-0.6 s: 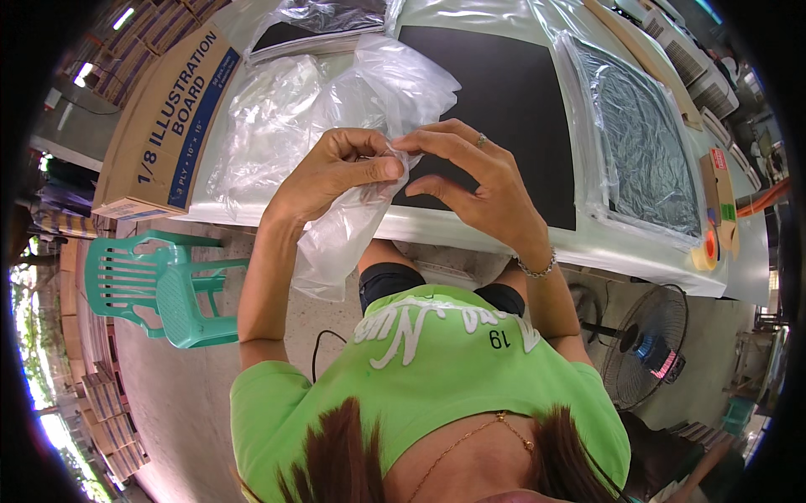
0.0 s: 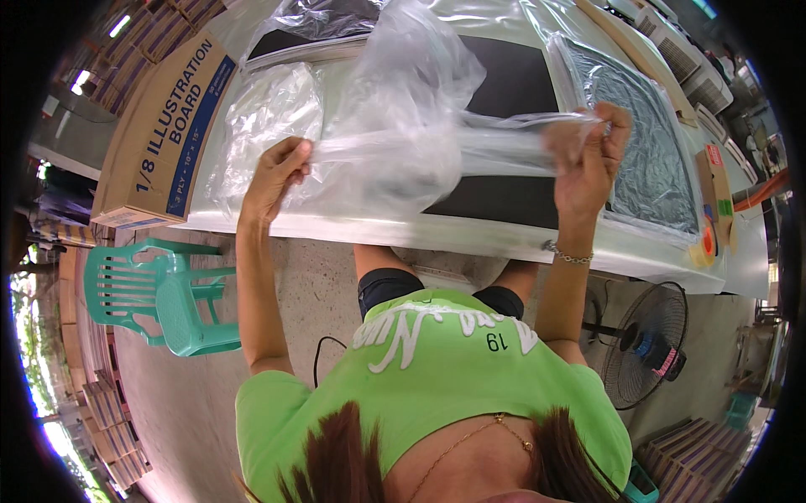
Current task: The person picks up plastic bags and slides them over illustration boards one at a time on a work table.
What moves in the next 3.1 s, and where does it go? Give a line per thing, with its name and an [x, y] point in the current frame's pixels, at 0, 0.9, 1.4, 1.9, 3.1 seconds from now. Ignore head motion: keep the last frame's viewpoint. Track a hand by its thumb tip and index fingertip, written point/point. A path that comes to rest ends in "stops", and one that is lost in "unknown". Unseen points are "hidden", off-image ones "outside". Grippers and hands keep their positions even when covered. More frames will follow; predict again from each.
clear plastic bag: [403, 132] [467, 224] [467, 199] [441, 188] [459, 246]
left hand: [311, 143]/[314, 151] [327, 144]/[373, 149] [280, 181]/[311, 166] [233, 181]/[253, 148] [360, 243]/[368, 193]
right hand: [585, 128]/[579, 114] [618, 170]/[581, 159] [581, 202]/[555, 190] [596, 216]/[544, 186] [573, 261]/[576, 223]

